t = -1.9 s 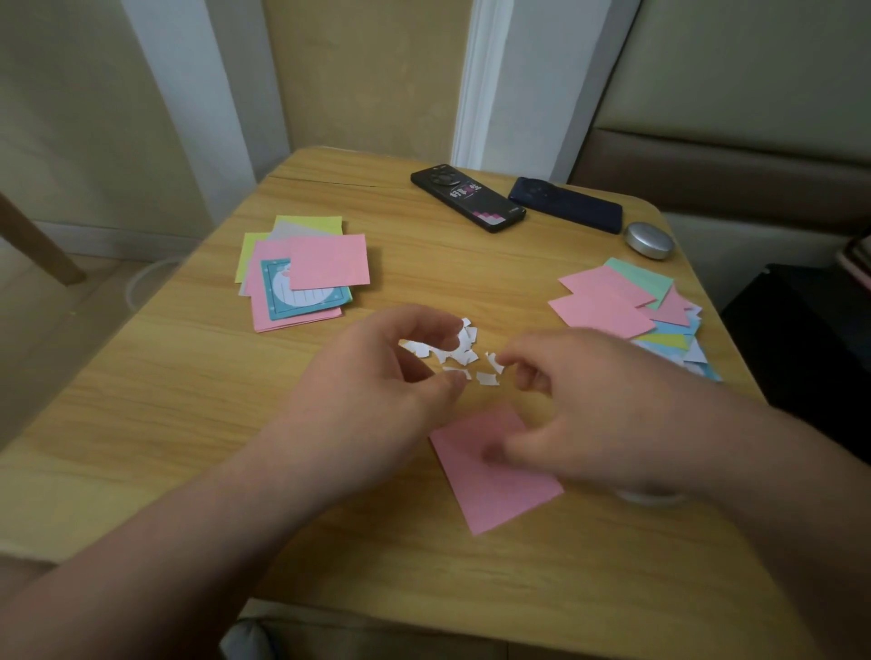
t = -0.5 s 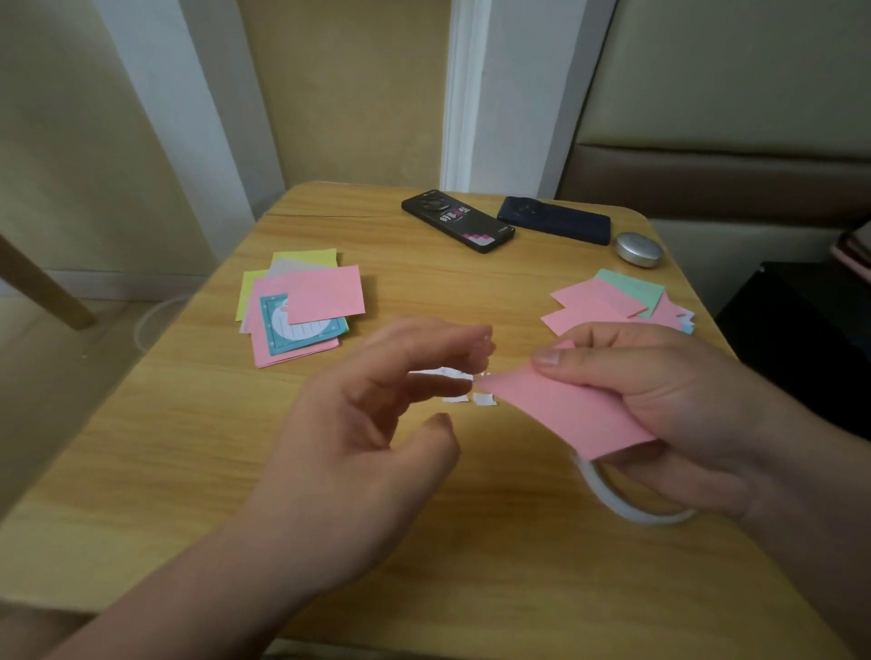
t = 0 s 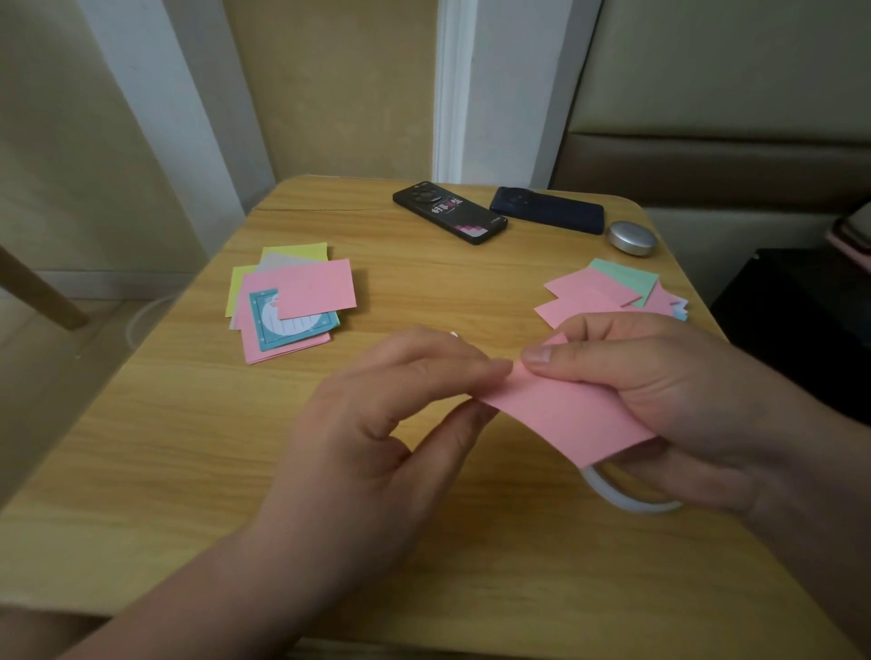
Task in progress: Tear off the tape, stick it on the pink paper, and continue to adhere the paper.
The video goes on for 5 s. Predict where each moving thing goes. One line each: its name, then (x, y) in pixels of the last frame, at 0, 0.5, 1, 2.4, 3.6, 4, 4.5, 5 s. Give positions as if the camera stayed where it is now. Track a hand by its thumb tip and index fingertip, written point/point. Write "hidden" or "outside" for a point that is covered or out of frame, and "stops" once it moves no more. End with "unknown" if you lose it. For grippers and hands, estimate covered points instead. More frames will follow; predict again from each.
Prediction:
pink square paper: (569, 408) (556, 421) (503, 390) (466, 489) stops
white tape roll: (633, 487) (633, 487) (633, 487) (614, 444) (511, 436) (484, 435) (509, 447) (493, 456)
left hand: (485, 396)/(508, 356) (463, 441)/(536, 346) (399, 422)/(370, 225) (520, 429)/(504, 441) (506, 378)/(522, 350) (504, 364)/(514, 335) (491, 352)/(509, 318) (476, 333)/(483, 315)
right hand: (523, 364)/(516, 362) (535, 422)/(504, 294) (478, 392)/(485, 249) (583, 414)/(581, 412) (512, 382)/(466, 356) (501, 381)/(462, 330) (474, 365)/(452, 372) (460, 361)/(445, 409)

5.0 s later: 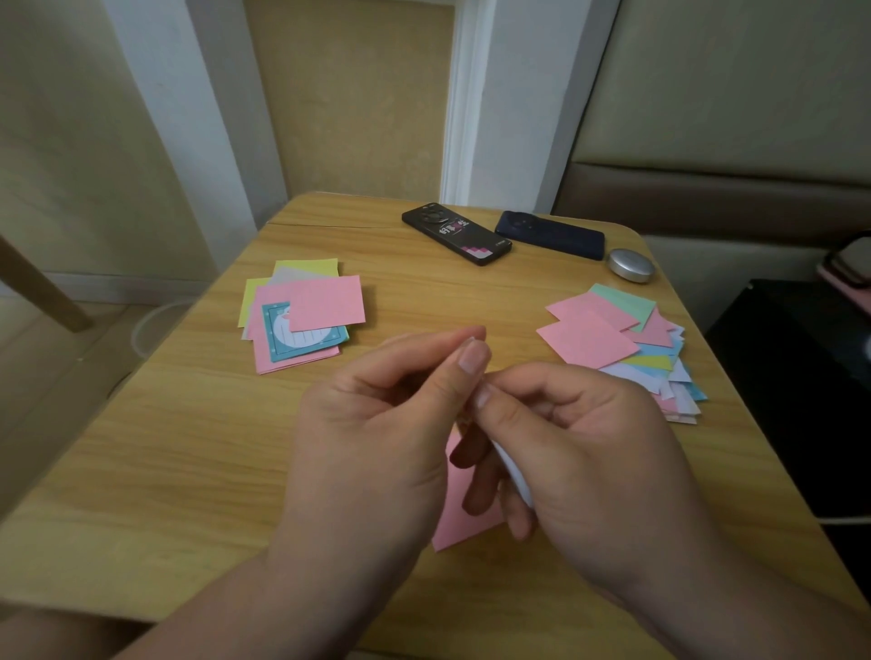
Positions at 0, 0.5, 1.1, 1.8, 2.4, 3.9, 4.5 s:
white tape roll: (510, 469) (497, 416) (573, 427) hidden hidden hidden hidden
small white tape piece: hidden hidden (459, 375) hidden hidden hidden (491, 381)
left hand: (489, 355)/(495, 338) (384, 291)/(389, 288) (479, 410)/(484, 382) (492, 502)/(560, 380) (496, 504)/(562, 381) (505, 414)/(505, 407) (411, 365)/(499, 393)
right hand: (473, 380)/(457, 425) (475, 474)/(474, 477) (533, 429)/(532, 386) (532, 385)/(517, 433) (537, 389)/(508, 414) (545, 413)/(518, 420) (493, 402)/(499, 400)

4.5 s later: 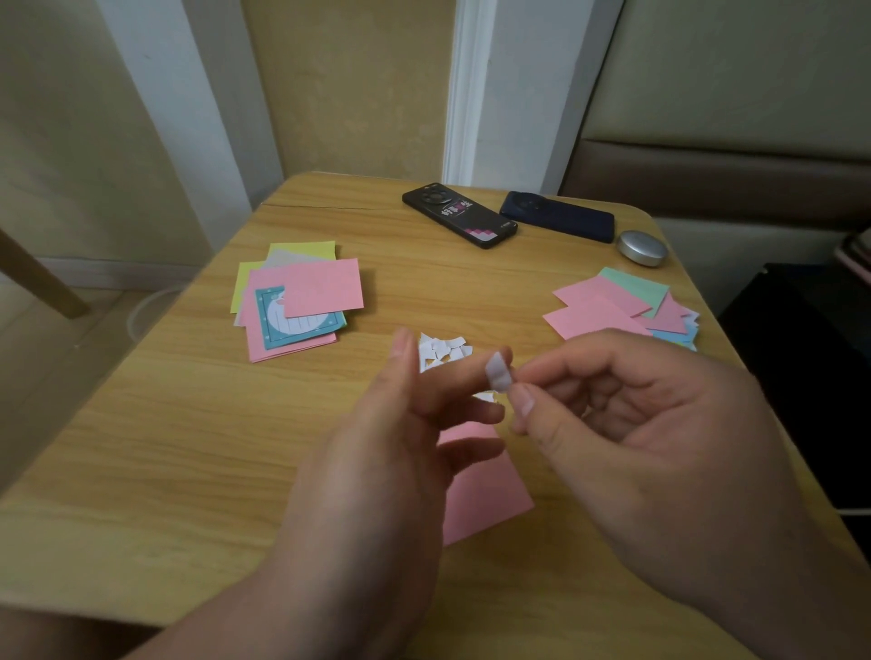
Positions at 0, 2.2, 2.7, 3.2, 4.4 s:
small white tape piece: (498, 372) hidden hidden (525, 382) (502, 391)

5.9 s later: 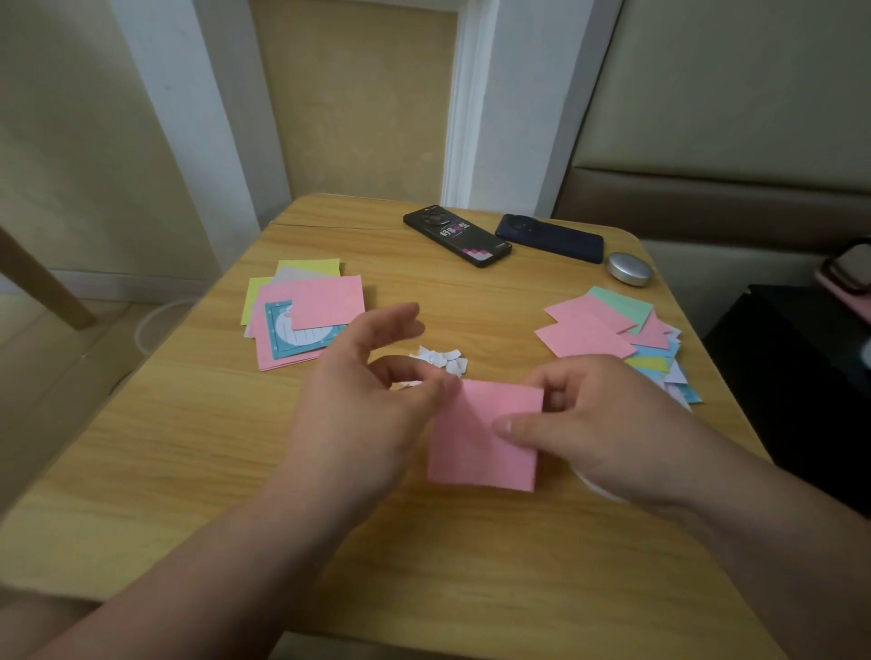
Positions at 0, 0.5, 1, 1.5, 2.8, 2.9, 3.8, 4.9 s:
pink square paper: (485, 434) (519, 416) (551, 409) (551, 413) (554, 384) (549, 385) (523, 402) (497, 484)
left hand: (453, 379)/(424, 307) (448, 397)/(474, 350) (483, 404)/(498, 364) (474, 414)/(498, 292) (466, 401)/(487, 388) (469, 404)/(486, 390) (457, 402)/(460, 364) (462, 384)/(437, 400)
right hand: (486, 429)/(490, 408) (488, 399)/(483, 388) (516, 394)/(502, 385) (521, 443)/(494, 429) (527, 402)/(525, 392) (511, 396)/(526, 393) (491, 406)/(507, 402) (473, 428)/(506, 354)

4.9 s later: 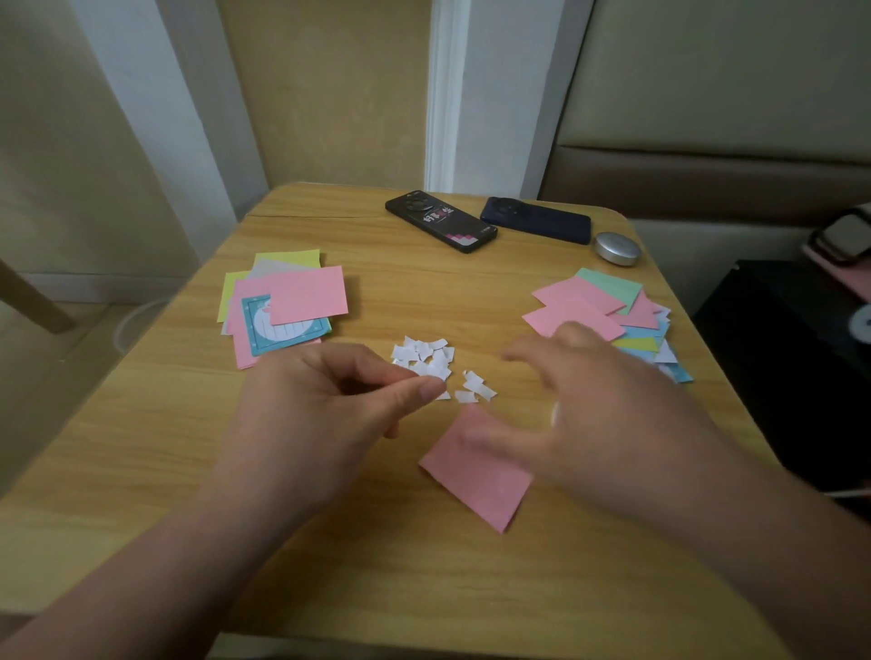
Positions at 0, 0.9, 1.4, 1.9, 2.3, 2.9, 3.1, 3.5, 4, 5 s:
white tape roll: hidden (579, 433) (487, 429) (476, 440) (476, 442) (510, 403) (518, 394) (533, 368) (535, 349) (535, 349)
small white tape piece: hidden hidden (468, 346) (461, 337) hidden hidden hidden (409, 339) (470, 357) (517, 363)
left hand: (444, 374)/(419, 392) (551, 498)/(529, 400) (499, 372)/(493, 362) (475, 364)/(480, 327) (470, 343)/(471, 331) (467, 335)/(467, 326) (338, 261)/(337, 252) (421, 358)/(422, 339) (443, 452)/(483, 369) (399, 316)/(528, 357)
right hand: (458, 420)/(491, 341) (571, 437)/(542, 417) (474, 394)/(459, 306) (477, 388)/(445, 367) (451, 379)/(441, 380) (472, 396)/(485, 402) (460, 438)/(470, 430) (524, 370)/(494, 300) (489, 382)/(491, 393) (519, 376)/(529, 398)

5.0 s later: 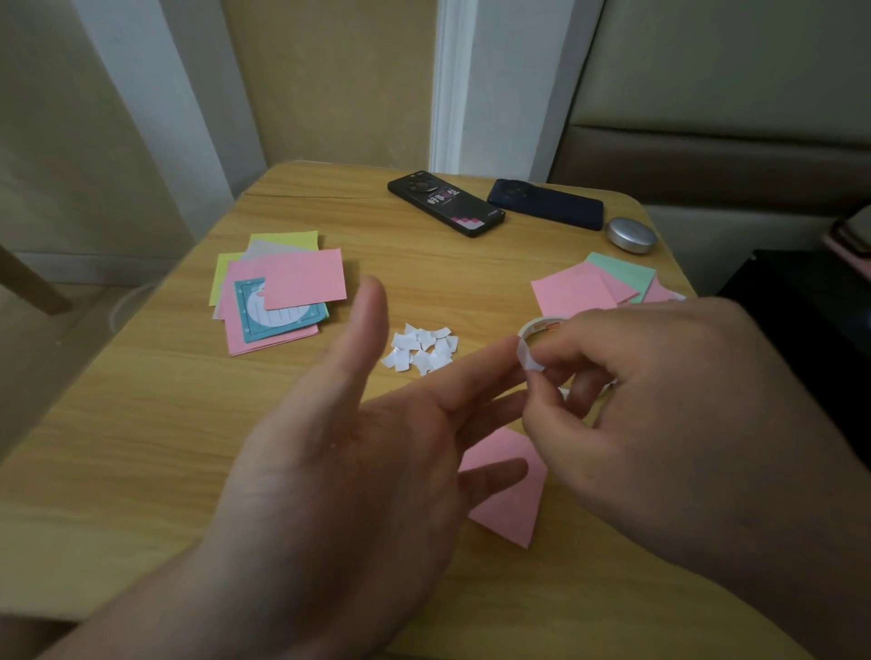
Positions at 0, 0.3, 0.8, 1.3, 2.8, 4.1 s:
small white tape piece: (528, 357) (529, 360) (525, 367) (525, 367) (483, 378) (487, 356)
left hand: (398, 303)/(539, 350) (418, 300)/(559, 349) (395, 320)/(539, 366) (407, 314)/(538, 360) (496, 401)/(502, 367) (404, 327)/(430, 307)
right hand: (530, 372)/(540, 395) (530, 376)/(538, 401) (530, 376)/(518, 396) (520, 379)/(521, 408) (485, 383)/(493, 391) (490, 367)/(499, 385)

